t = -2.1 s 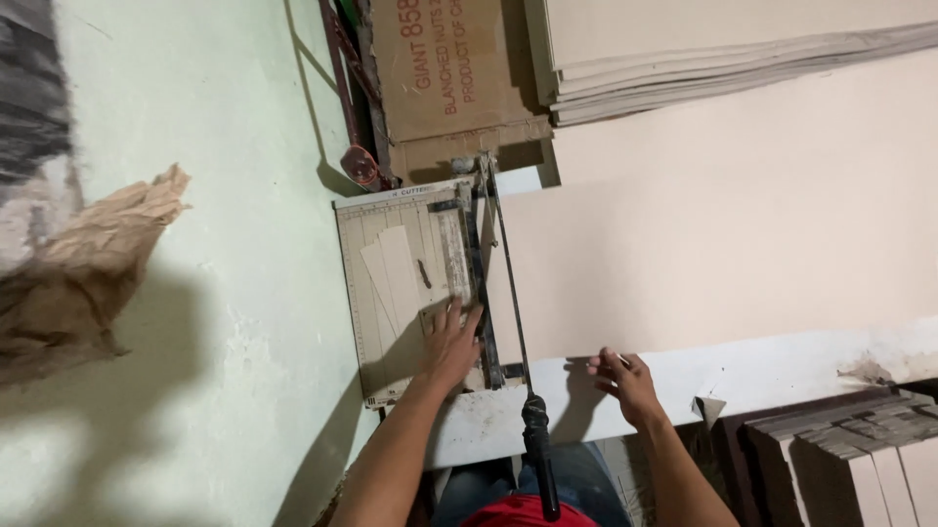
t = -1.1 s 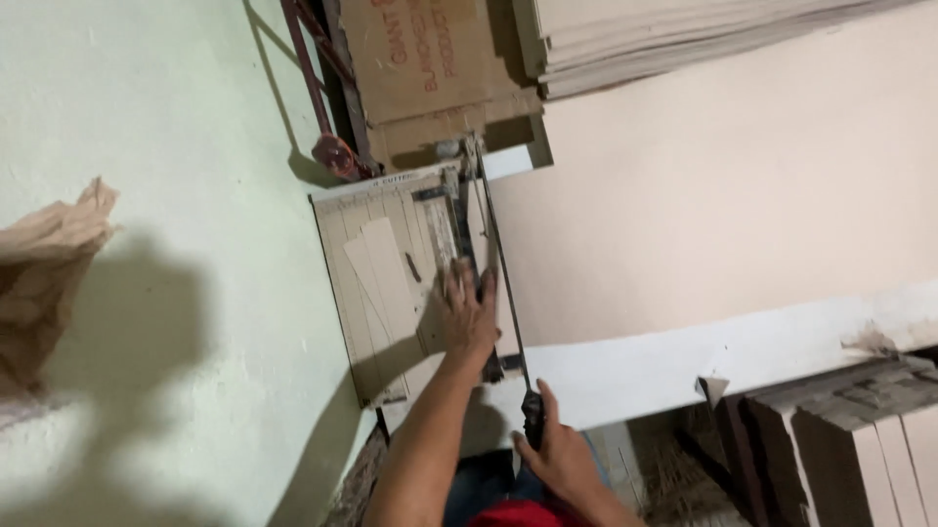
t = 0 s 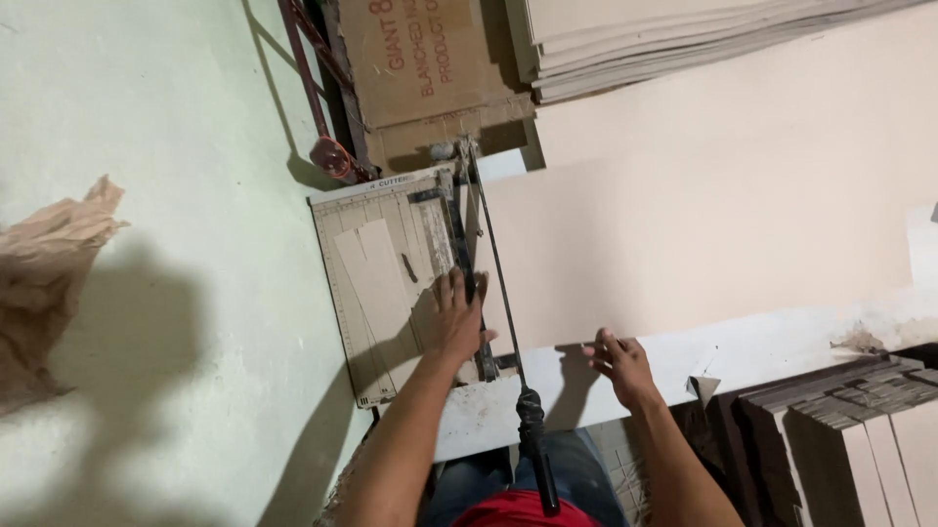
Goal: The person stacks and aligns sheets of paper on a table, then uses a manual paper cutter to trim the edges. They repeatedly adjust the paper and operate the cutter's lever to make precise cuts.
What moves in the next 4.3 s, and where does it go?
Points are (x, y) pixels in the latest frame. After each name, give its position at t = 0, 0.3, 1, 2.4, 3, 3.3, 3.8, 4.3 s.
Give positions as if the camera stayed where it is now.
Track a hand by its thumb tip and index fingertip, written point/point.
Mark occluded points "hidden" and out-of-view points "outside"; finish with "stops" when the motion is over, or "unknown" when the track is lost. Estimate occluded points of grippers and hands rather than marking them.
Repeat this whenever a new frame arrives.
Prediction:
large beige paper sheet: (689, 242) (696, 237) (696, 237) (693, 267) (681, 236) (681, 236) (681, 236) (699, 240)
paper cutter lever with black handle: (523, 381) (523, 381) (518, 356) (522, 378) stops
beige paper strip: hidden hidden hidden hidden hidden hidden (485, 274) (393, 290)
left hand: (495, 331)/(481, 276) (489, 329)/(471, 279) (492, 332)/(478, 269) (486, 319)/(474, 283) (491, 333)/(478, 270) (491, 336)/(477, 267) (500, 330)/(498, 277) (432, 375)/(431, 374)
right hand: (602, 329)/(600, 339) (570, 341)/(572, 359) (514, 408)/(528, 375) (606, 353)/(599, 367) (584, 336)/(581, 355) (497, 431)/(529, 374) (513, 423)/(530, 381) (632, 318)/(634, 336)

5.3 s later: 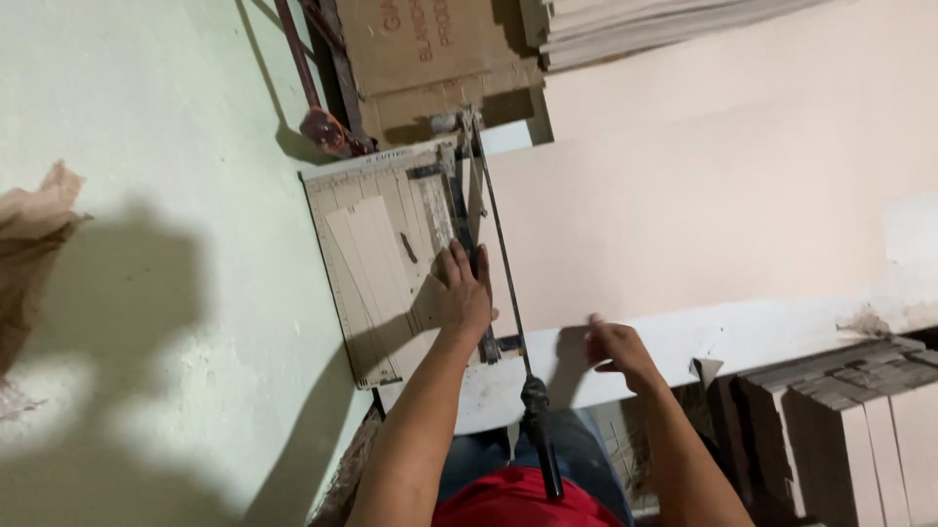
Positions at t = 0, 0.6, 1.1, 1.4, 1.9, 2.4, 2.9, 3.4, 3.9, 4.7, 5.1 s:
large beige paper sheet: (682, 220) (682, 220) (682, 220) (690, 231) (676, 220) (676, 220) (676, 220) (665, 240) (659, 219) stops
paper cutter lever with black handle: (526, 366) (523, 345) (527, 362) (527, 362) (527, 362) (522, 342) (527, 360) (527, 360) (527, 360) (524, 339) (530, 362)
beige paper strip: hidden (486, 242) (459, 266) (381, 272) (383, 267) (383, 267) (383, 267) hidden hidden hidden hidden
beige paper strip: hidden hidden hidden hidden hidden (490, 248) (487, 252) (372, 276) stops
left hand: (496, 309)/(480, 247) (497, 311)/(480, 244) (483, 358)/(480, 362) (419, 335)/(428, 327) (501, 311)/(482, 246) (496, 313)/(480, 245) (504, 335)/(505, 340) (416, 328)/(421, 320) (498, 310)/(471, 264) (498, 311)/(483, 245) (499, 334)/(514, 308)
right hand: (588, 321)/(585, 344) (520, 400)/(535, 354) (620, 322)/(640, 324) (648, 316)/(647, 332) (592, 315)/(590, 333) (523, 398)/(532, 355) (584, 354)/(575, 344) (635, 328)/(634, 343) (576, 323)/(578, 336) (525, 400)/(535, 354) (549, 397)/(554, 359)

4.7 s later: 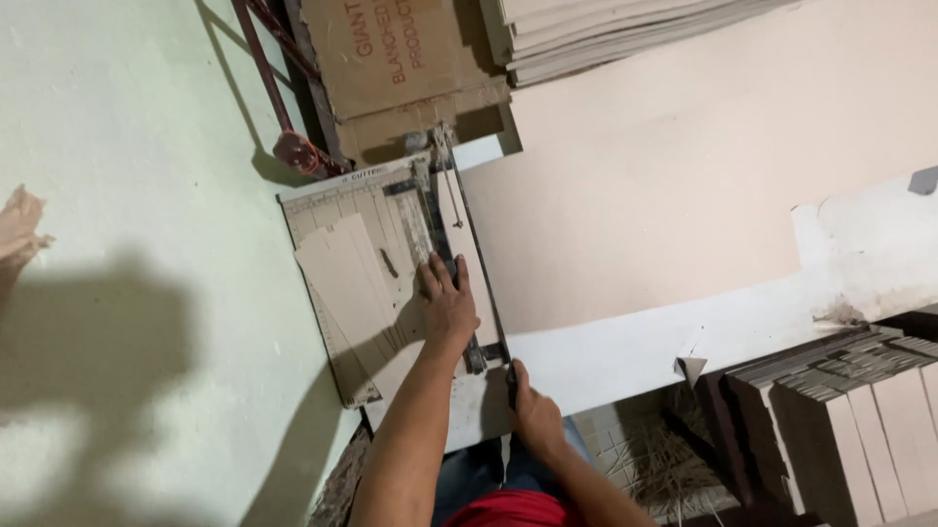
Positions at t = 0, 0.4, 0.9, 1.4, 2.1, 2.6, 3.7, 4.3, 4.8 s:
large beige paper sheet: (630, 222) (630, 222) (638, 232) (611, 227) (615, 228) (615, 228) (595, 233) (603, 232) (603, 232)
paper cutter lever with black handle: (507, 348) (508, 369) (507, 370) (507, 370) (505, 352) (511, 373) (511, 373) (508, 371) (508, 352)
beige paper strip: (467, 256) (466, 257) (359, 292) (357, 294) (357, 294) (357, 294) hidden hidden hidden
beige paper strip: hidden hidden hidden hidden (469, 259) (451, 281) (363, 290) stops
left hand: (478, 322)/(459, 258) (482, 345)/(494, 318) (402, 359)/(410, 350) (482, 322)/(463, 263) (479, 326)/(460, 260) (478, 360)/(481, 361) (447, 288)/(415, 246) (469, 316)/(454, 254) (475, 315)/(455, 253)
right hand: (511, 410)/(518, 363) (525, 401)/(531, 364) (636, 302)/(637, 312) (596, 312)/(594, 328) (514, 411)/(520, 364) (574, 339)/(571, 352) (560, 316)/(549, 335) (491, 427)/(518, 366) (509, 404)/(520, 363)

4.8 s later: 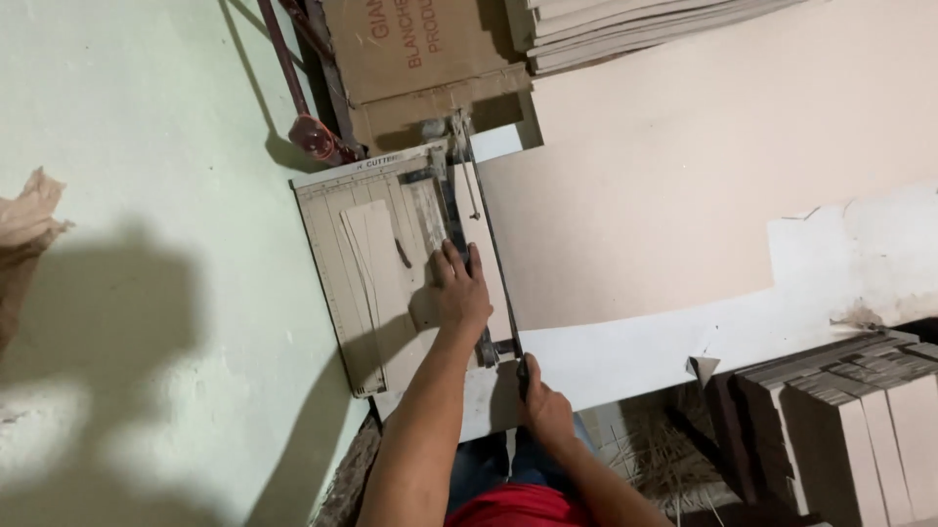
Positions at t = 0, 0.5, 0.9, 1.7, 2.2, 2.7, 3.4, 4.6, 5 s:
large beige paper sheet: (627, 224) (627, 224) (627, 225) (646, 227) (798, 347) (658, 248) (640, 274) (617, 226) (617, 226)
paper cutter lever with black handle: (517, 346) (522, 368) (522, 368) (522, 368) (522, 368) (522, 368) (522, 368) (522, 368) (517, 358)
beige paper strip: (484, 252) (483, 278) (386, 275) (377, 268) (378, 277) stops
left hand: (487, 307)/(470, 244) (501, 359)/(498, 373) (416, 359)/(417, 361) (420, 337)/(418, 323) (441, 352)/(437, 337) (451, 414)/(446, 401) (459, 371)/(455, 357) (484, 318)/(466, 259) (470, 312)/(472, 252)
right hand: (517, 398)/(530, 356) (542, 332)/(531, 322) (499, 279)/(488, 249) (679, 303)/(695, 306) (930, 320)/(930, 331) (696, 316)/(694, 323) (633, 345)/(639, 358) (574, 343)/(573, 346) (518, 417)/(530, 365)

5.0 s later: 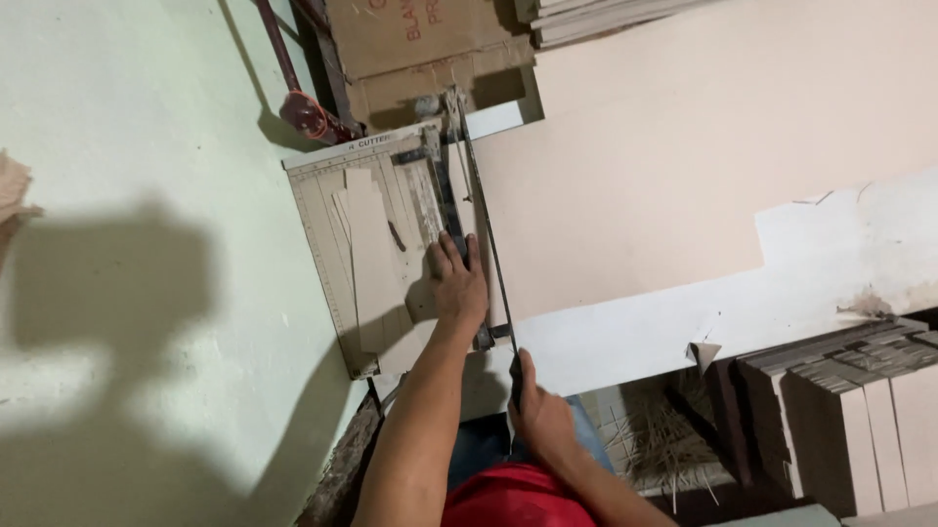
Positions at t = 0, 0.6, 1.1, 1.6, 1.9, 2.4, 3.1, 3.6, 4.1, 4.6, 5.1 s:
large beige paper sheet: (613, 205) (613, 205) (613, 205) (613, 205) (613, 205) (623, 222) (606, 213) (606, 213) (607, 222) (586, 212) (594, 211)
beige paper strip: hidden hidden hidden (482, 237) (475, 253) (366, 260) (372, 264) (372, 264) hidden hidden hidden
beige paper strip: hidden hidden hidden hidden hidden hidden hidden (477, 238) (373, 250) (364, 261) (364, 261)
left hand: (468, 300)/(470, 239) (471, 305)/(468, 241) (483, 305)/(470, 241) (477, 305)/(468, 241) (509, 313)/(497, 284) (393, 343)/(400, 341) (484, 312)/(462, 242) (486, 310)/(488, 250) (410, 337)/(412, 333) (489, 300)/(468, 247) (470, 299)/(466, 235)
right hand: (515, 404)/(528, 353) (516, 393)/(526, 350) (516, 391)/(528, 348) (516, 391)/(527, 346) (516, 415)/(532, 357) (610, 300)/(608, 308) (508, 389)/(535, 340) (509, 410)/(535, 352) (614, 292)/(615, 305) (568, 298)/(560, 317) (514, 406)/(527, 350)

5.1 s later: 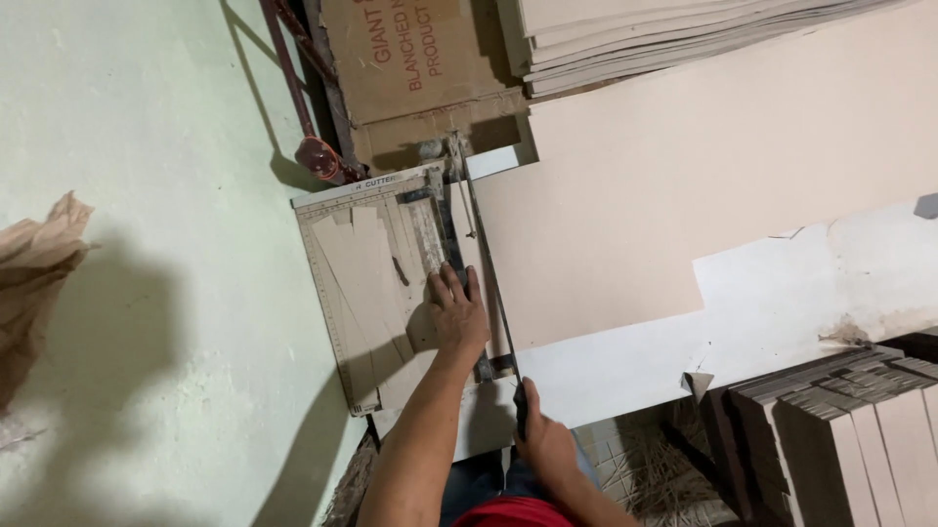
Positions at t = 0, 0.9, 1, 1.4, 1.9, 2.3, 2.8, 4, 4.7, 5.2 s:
large beige paper sheet: (586, 246) (586, 246) (586, 246) (576, 261) stops
beige paper strip: (478, 266) (472, 276) (429, 280) (378, 289) (378, 289) (378, 289) (378, 289) hidden hidden hidden
beige paper strip: hidden hidden hidden hidden hidden (483, 266) (442, 283) (381, 293) (381, 293) hidden
beige paper strip: hidden hidden hidden hidden hidden hidden hidden (476, 269) (486, 272) (378, 286)
left hand: (474, 329)/(470, 267) (494, 363)/(486, 376) (464, 375)/(461, 385) (449, 336)/(455, 301) (484, 336)/(469, 270) (488, 335)/(474, 267) (477, 392)/(474, 380) (488, 341)/(476, 274) (490, 344)/(499, 297) (418, 362)/(422, 352)
right hand: (519, 436)/(530, 379) (592, 350)/(587, 356) (607, 323)/(617, 330) (583, 338)/(583, 346) (518, 416)/(540, 360) (520, 429)/(532, 376) (592, 341)/(601, 337) (521, 431)/(532, 378) (528, 445)/(552, 378) (611, 321)/(611, 339)

